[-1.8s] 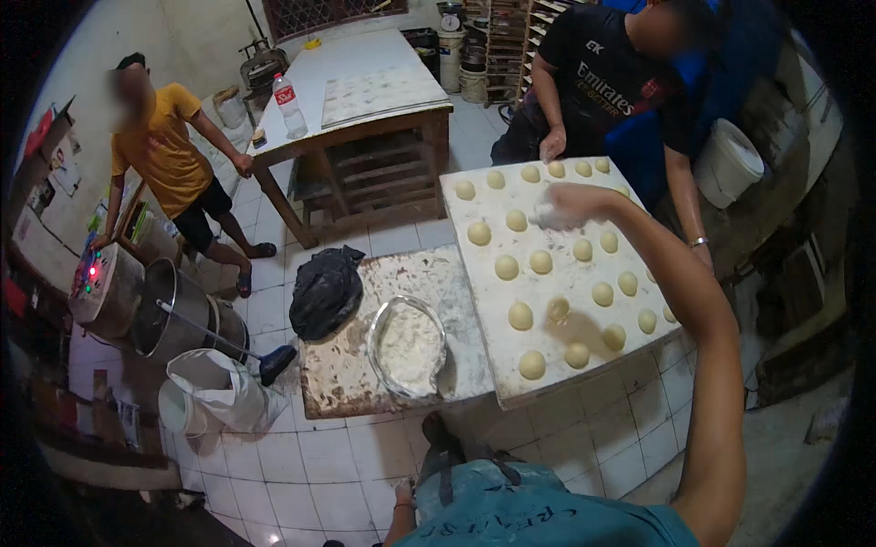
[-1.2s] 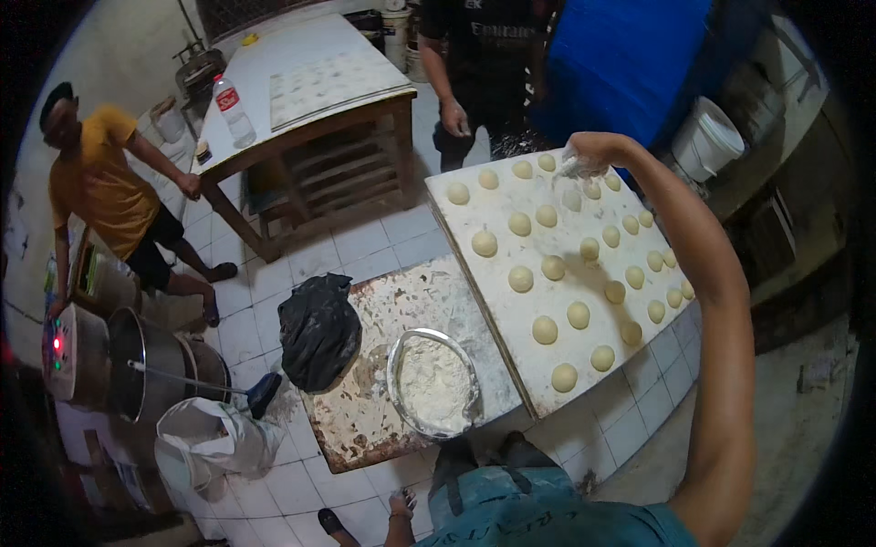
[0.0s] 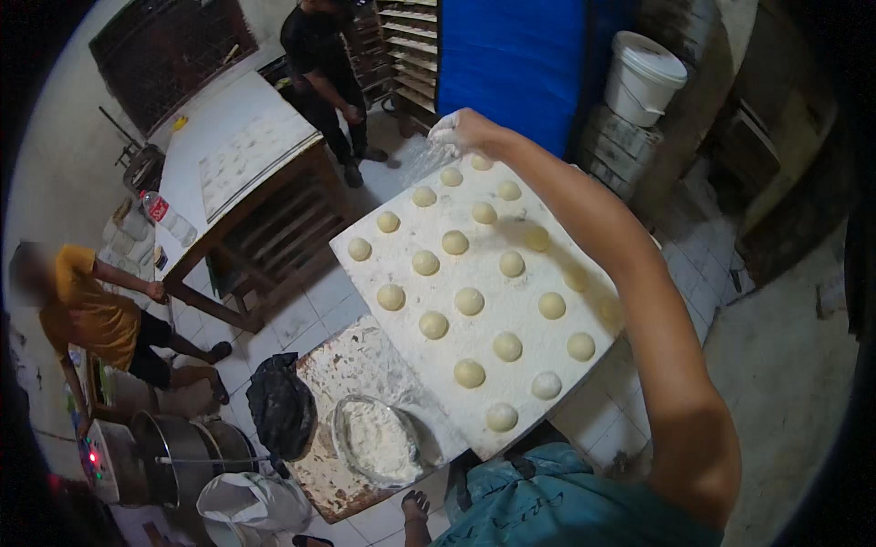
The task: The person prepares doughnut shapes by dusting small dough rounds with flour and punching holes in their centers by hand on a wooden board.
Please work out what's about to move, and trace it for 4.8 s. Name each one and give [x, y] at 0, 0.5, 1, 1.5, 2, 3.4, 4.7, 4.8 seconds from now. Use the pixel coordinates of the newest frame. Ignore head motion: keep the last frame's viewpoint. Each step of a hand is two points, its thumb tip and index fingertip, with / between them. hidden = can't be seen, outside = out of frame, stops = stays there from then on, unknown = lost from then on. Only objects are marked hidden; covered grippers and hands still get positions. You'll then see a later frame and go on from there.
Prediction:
left hand: [409, 493]/[413, 490] [481, 497]/[486, 496] [457, 481]/[460, 479] [464, 502]/[467, 499] [492, 520]/[496, 517] [438, 532]/[442, 528] [454, 545]/[457, 543] [450, 541]/[452, 538]
right hand: [433, 137]/[436, 142] [501, 112]/[501, 116] [573, 195]/[569, 198] [659, 220]/[657, 220] [557, 305]/[546, 270] [404, 450]/[388, 444] [547, 439]/[543, 455] [605, 437]/[605, 451]

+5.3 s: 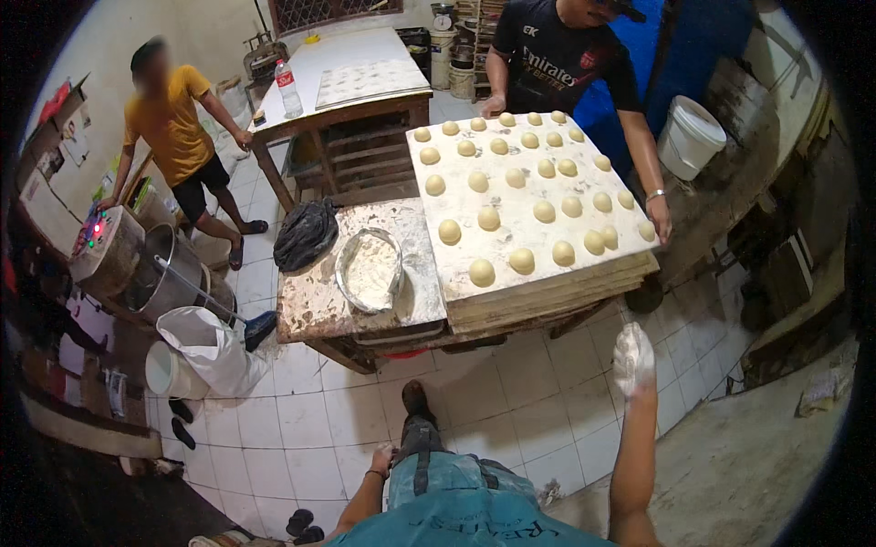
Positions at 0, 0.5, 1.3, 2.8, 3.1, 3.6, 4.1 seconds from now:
left hand: [390, 446]/[393, 447] [380, 413]/[383, 416] [451, 308]/[448, 311] [370, 302]/[375, 306] [386, 263]/[390, 265] [493, 266]/[491, 266] [537, 291]/[533, 289]
right hand: [636, 328]/[630, 335] [465, 159]/[479, 166] [557, 108]/[564, 112] [589, 121]/[588, 120] [657, 161]/[662, 165] [634, 232]/[636, 218] [617, 237]/[612, 224]

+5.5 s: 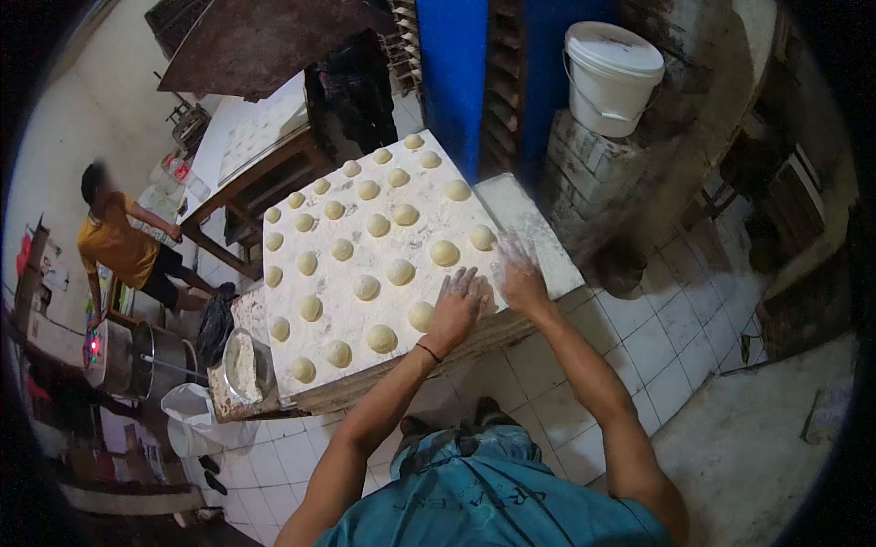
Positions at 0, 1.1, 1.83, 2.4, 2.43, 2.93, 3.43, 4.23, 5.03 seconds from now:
left hand: [481, 303]/[485, 282] [343, 429]/[344, 418] [336, 350]/[317, 324] [342, 352]/[328, 330] [341, 352]/[327, 329] [392, 354]/[392, 325] [399, 359]/[402, 333] [342, 375]/[333, 352] [330, 370]/[321, 347]
right hand: [500, 273]/[500, 249] [544, 346]/[539, 343] [489, 287]/[491, 247] [502, 299]/[499, 256] [502, 298]/[499, 256] [429, 341]/[420, 304] [430, 355]/[422, 328] [514, 313]/[507, 276] [502, 301]/[500, 278]

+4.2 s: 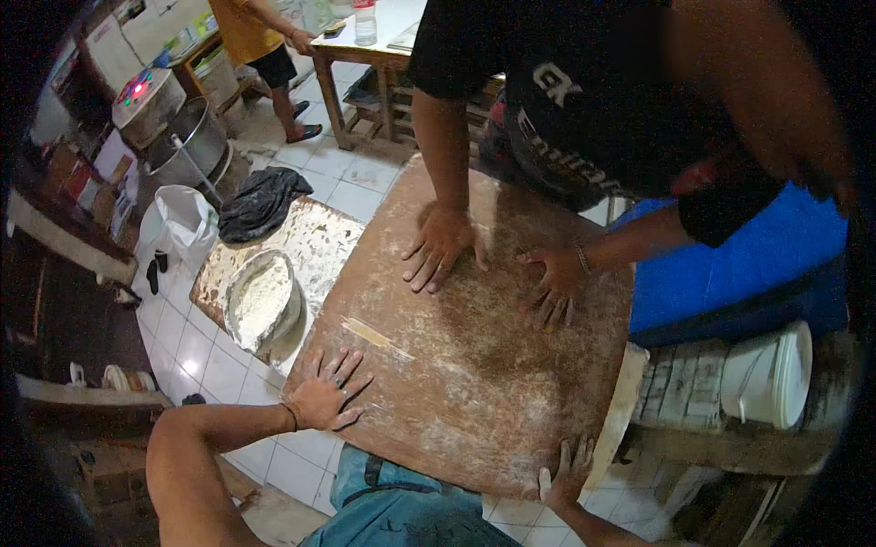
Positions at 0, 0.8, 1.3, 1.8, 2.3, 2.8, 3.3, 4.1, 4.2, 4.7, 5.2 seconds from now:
pale dough round: hidden hidden hidden hidden hidden hidden hidden [551, 458] [561, 478] [529, 544] [380, 523]
pale dough round: hidden hidden hidden hidden hidden hidden hidden [517, 466] [509, 441] [531, 472] [525, 468]
left hand: [362, 412]/[369, 377] [353, 395]/[362, 366] [318, 433]/[290, 417] [315, 497]/[314, 495] [408, 492]/[406, 480] [425, 507]/[423, 496] [448, 517]/[444, 502] [519, 473]/[531, 458] [501, 451]/[513, 437] [541, 483]/[546, 460] [377, 533]/[374, 516]
right hand: [541, 472]/[566, 443] [545, 462]/[563, 445] [549, 513]/[554, 510] [553, 499]/[554, 492] [562, 478]/[567, 469] [567, 470]/[570, 459] [577, 460]/[582, 446] [555, 462]/[560, 447] [564, 485]/[571, 472] outside/[537, 542] [386, 531]/[394, 520]

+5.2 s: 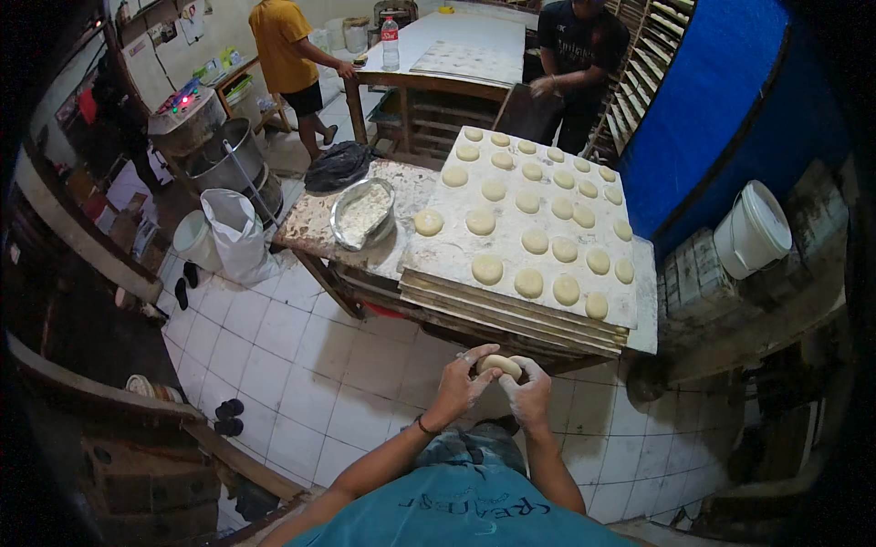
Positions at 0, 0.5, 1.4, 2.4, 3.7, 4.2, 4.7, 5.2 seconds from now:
pale dough round: [498, 366] [479, 358] [532, 390] [628, 306] stops
pale dough round: [624, 271] [624, 271] [624, 271] [624, 271] [583, 282] [476, 319] [498, 326] [603, 303]
left hand: [500, 368]/[494, 351] [464, 348]/[466, 325] [527, 362]/[537, 370] [615, 302]/[609, 268] [573, 283]/[574, 254] [444, 296]/[478, 292] [458, 289]/[488, 304] [583, 271]/[603, 291]
right hand: [505, 375]/[510, 361] [489, 368]/[501, 354] [545, 358]/[535, 343] [649, 307]/[643, 304] [585, 296]/[590, 279] [508, 292]/[485, 272] [554, 305]/[535, 282] [623, 301]/[618, 295]

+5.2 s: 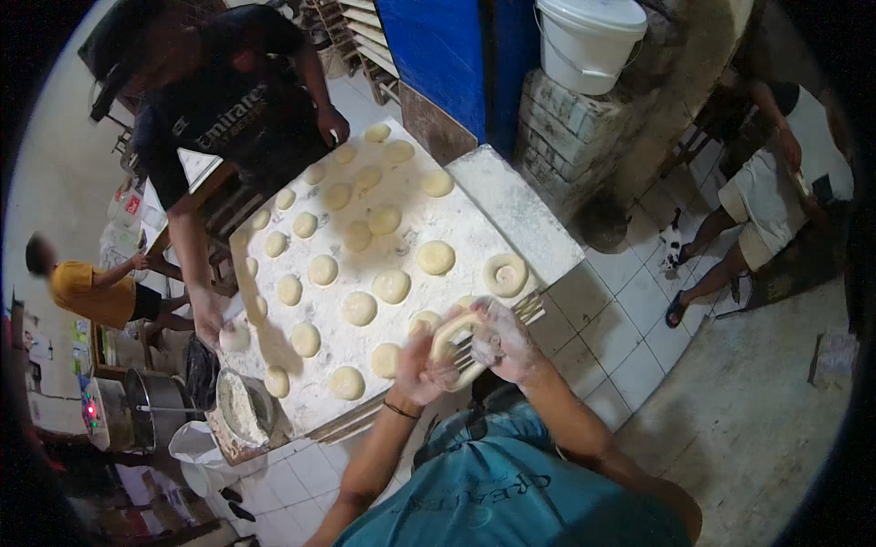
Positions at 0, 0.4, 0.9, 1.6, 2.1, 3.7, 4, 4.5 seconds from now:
pale dough round: [461, 349] [475, 234] stops
pale dough round: [437, 182] [437, 182] [410, 195] [430, 251] [346, 362] [438, 193] [440, 185] [440, 185]
left hand: [417, 320]/[457, 318] [464, 223]/[448, 206] [455, 262]/[454, 239] [421, 254]/[415, 241] [333, 365]/[315, 334] [433, 181]/[415, 167] [434, 206]/[429, 180] [437, 240]/[438, 216]
right hand: [486, 313]/[476, 312] [493, 213]/[490, 211] [416, 201]/[417, 201] [421, 265]/[429, 248] [354, 369]/[360, 343] [458, 172]/[460, 163] [474, 262]/[468, 250] [466, 330]/[462, 320]

